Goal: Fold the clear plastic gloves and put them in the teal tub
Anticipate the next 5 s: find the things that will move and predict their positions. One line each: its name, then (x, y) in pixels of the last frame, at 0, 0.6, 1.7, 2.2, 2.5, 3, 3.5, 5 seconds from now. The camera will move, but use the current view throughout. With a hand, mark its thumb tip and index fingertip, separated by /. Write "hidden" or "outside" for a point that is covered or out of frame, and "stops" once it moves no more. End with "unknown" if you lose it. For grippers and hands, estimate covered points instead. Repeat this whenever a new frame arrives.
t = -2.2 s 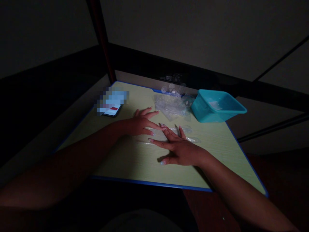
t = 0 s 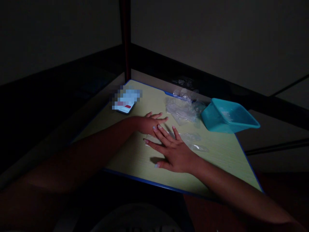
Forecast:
left hand: (158, 136)/(166, 129) (157, 135)/(164, 131) (156, 141)/(163, 136) (156, 142)/(162, 137) (155, 147)/(163, 137) stops
right hand: (154, 165)/(146, 142) (152, 167)/(145, 144) (165, 164)/(156, 143) (166, 165)/(157, 146) (167, 165)/(157, 146) (169, 165)/(161, 145) (182, 170)/(174, 146) (189, 164)/(197, 150)

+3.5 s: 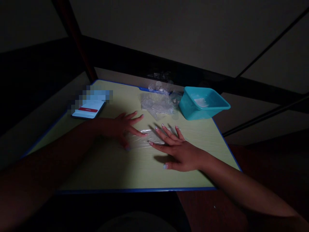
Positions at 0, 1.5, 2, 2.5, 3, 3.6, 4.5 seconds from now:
clear plastic glove: (152, 138) (159, 137) (158, 137) (158, 137) (158, 137) (157, 137) (154, 141)
left hand: (130, 151)/(143, 136) (130, 149)/(141, 137) (126, 148)/(140, 137) (126, 149)/(140, 136) (127, 148)/(140, 136) (131, 142)/(142, 132) (140, 128)/(136, 130)
right hand: (162, 167)/(151, 144) (169, 159)/(178, 142) (166, 154)/(166, 131) (173, 158)/(182, 136) (176, 153)/(185, 136) (167, 150)/(163, 132) (179, 134)/(174, 133)

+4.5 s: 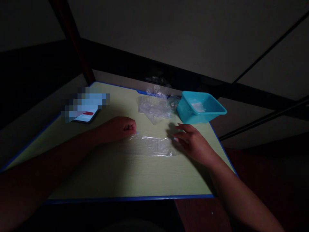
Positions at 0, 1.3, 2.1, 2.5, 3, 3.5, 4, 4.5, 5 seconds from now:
clear plastic glove: (151, 146) (153, 147) (153, 147) (153, 147) (153, 148) (156, 148) (159, 149) stops
left hand: (136, 132)/(132, 134) (139, 147)/(133, 139) (138, 148)/(133, 139) (138, 149)/(133, 139) (138, 150)/(133, 139) (149, 155)/(149, 146) (151, 169)/(161, 150) (150, 166)/(161, 153) (149, 169)/(160, 153)
right hand: (176, 139)/(171, 137) (175, 136)/(174, 133) (176, 140)/(181, 141) (177, 138)/(181, 138) (174, 142)/(178, 142) (175, 145)/(177, 146) (174, 158)/(164, 152) (176, 140)/(174, 133) (174, 143)/(175, 138)

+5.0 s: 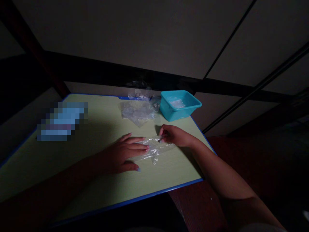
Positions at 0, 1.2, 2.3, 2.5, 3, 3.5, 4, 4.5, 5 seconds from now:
right hand: (161, 141)/(161, 136) (165, 140)/(162, 142) (160, 136)/(159, 131) (160, 142)/(162, 135) (158, 142)/(157, 137) (158, 141)/(157, 137) (161, 140)/(160, 140) (160, 142)/(161, 143) (161, 143)/(163, 142)

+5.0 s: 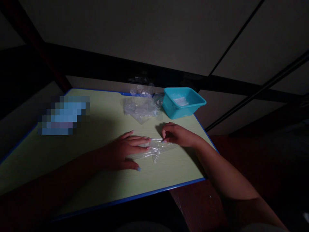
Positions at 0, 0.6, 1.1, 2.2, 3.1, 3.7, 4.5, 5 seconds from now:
right hand: (163, 141)/(165, 140) (164, 139)/(167, 142) (162, 134)/(160, 134) (161, 138)/(159, 136) (165, 138)/(162, 135) (167, 140)/(165, 135) (167, 138)/(165, 120) (170, 132)/(165, 121)

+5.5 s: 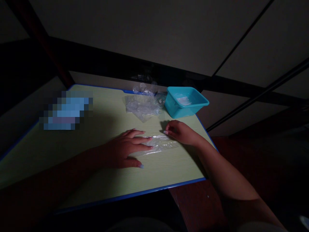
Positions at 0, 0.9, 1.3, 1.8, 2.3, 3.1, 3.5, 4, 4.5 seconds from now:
clear plastic glove: (154, 145) (154, 145) (153, 146) (146, 145) (146, 145) (141, 145) (138, 145) (134, 143) (133, 143)
left hand: (142, 169)/(153, 149) (142, 168)/(153, 148) (142, 169)/(153, 149) (139, 148)/(145, 138) (138, 152)/(129, 149) (135, 137)/(125, 143) (116, 110)/(122, 131) (101, 101)/(122, 122) (91, 99)/(120, 122)
right hand: (165, 132)/(167, 134) (166, 136)/(168, 135) (162, 141)/(157, 127) (156, 165)/(150, 138) (161, 162)/(153, 138) (159, 170)/(154, 137) (159, 168)/(149, 142) (157, 166)/(146, 147) (160, 168)/(148, 140)

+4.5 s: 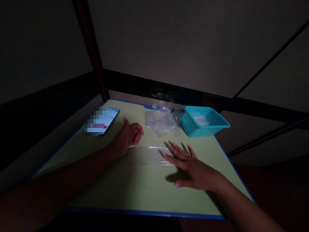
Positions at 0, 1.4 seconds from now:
clear plastic glove: (151, 156) (160, 156)
left hand: (124, 114)/(142, 135) (153, 180)/(164, 159)
right hand: (174, 190)/(163, 155) (165, 176)/(163, 147)

